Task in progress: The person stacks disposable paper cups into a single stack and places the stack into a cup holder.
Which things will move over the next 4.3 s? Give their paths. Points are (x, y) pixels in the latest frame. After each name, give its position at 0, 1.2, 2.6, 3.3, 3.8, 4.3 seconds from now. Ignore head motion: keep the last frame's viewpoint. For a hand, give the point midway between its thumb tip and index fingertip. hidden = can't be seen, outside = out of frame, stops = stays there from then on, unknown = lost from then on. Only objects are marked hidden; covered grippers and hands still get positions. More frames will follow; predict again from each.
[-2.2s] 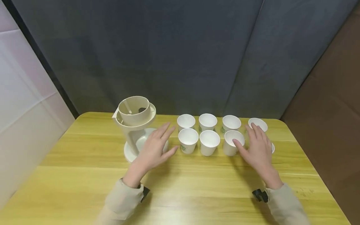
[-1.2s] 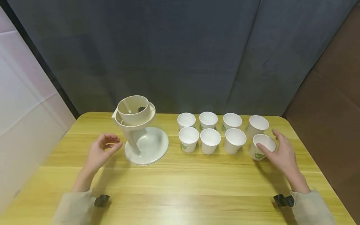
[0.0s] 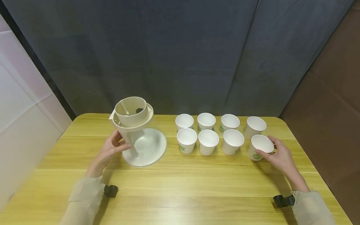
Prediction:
white paper cup: (260, 148) (257, 157) (235, 169) (214, 173) (205, 177) (203, 178)
cream plastic cup holder: (134, 128) (134, 128) (131, 135) stops
left hand: (123, 136) (123, 136) (120, 143) (120, 145) (120, 145) (117, 150)
right hand: (254, 143) (250, 153) (228, 166) (207, 170) (197, 175) (196, 175)

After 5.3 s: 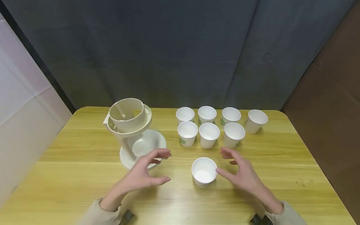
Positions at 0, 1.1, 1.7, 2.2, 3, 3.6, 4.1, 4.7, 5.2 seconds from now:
white paper cup: (233, 135) (233, 135) (234, 135) (234, 135) (236, 145) (235, 148) (224, 152) (211, 161) (207, 166)
left hand: (162, 164) (193, 171) (196, 172) (197, 173) (197, 173) (197, 173) stops
right hand: (211, 158) (231, 133) (228, 133) (227, 132) (229, 142) (229, 146) (217, 151) (204, 160) (198, 165)

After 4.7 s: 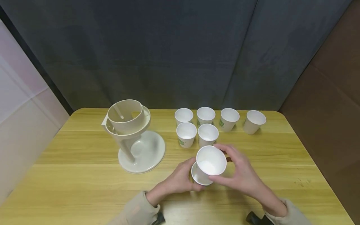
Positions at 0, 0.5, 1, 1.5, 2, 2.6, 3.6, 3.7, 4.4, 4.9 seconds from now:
white paper cup: (211, 162) (206, 167) (205, 170) stops
white paper cup: (208, 135) (208, 135) (208, 135) (208, 135) (208, 135) (208, 135) (208, 136) (207, 136) (212, 138) (216, 140)
right hand: (203, 161) (198, 166) (196, 169) (196, 171) (203, 158) (208, 137) (199, 131) (200, 131) (204, 134) (209, 137)

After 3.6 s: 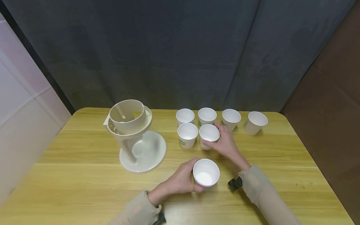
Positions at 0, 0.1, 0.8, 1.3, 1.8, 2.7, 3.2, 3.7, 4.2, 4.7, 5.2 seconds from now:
white paper cup: (206, 173) (206, 173) (206, 173) (206, 173) (206, 172) (206, 172) (206, 172) (205, 172) (206, 172) (200, 175) (199, 177)
white paper cup: (209, 136) (209, 136) (213, 139) (217, 141) (223, 144) (230, 157) (232, 167) (234, 165) (232, 156) (215, 162) (209, 166)
right hand: (201, 132) (201, 132) (205, 135) (210, 138) (215, 142) (222, 155) (223, 164) (226, 164) (225, 155) (207, 161) (201, 164)

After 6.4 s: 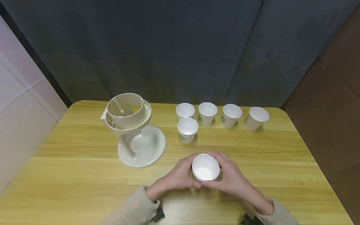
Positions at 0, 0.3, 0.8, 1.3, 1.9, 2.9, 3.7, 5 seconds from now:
white paper cup: (188, 130) (188, 130) (188, 130) (188, 130) (188, 130) (188, 130) (187, 130) (204, 132)
right hand: (195, 167) (196, 167) (200, 154) (203, 142) (193, 131) (182, 127) (180, 128) (197, 130)

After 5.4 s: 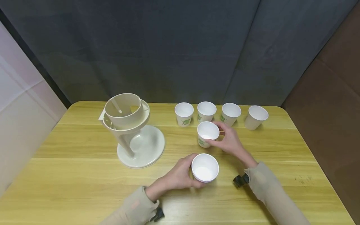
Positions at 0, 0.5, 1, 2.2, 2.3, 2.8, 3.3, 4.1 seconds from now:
white paper cup: (208, 134) (212, 136) (217, 138) (225, 146) (226, 147) (231, 154) (233, 164) (239, 166)
right hand: (201, 132) (205, 133) (211, 135) (220, 145) (221, 146) (225, 153) (227, 162) (234, 167)

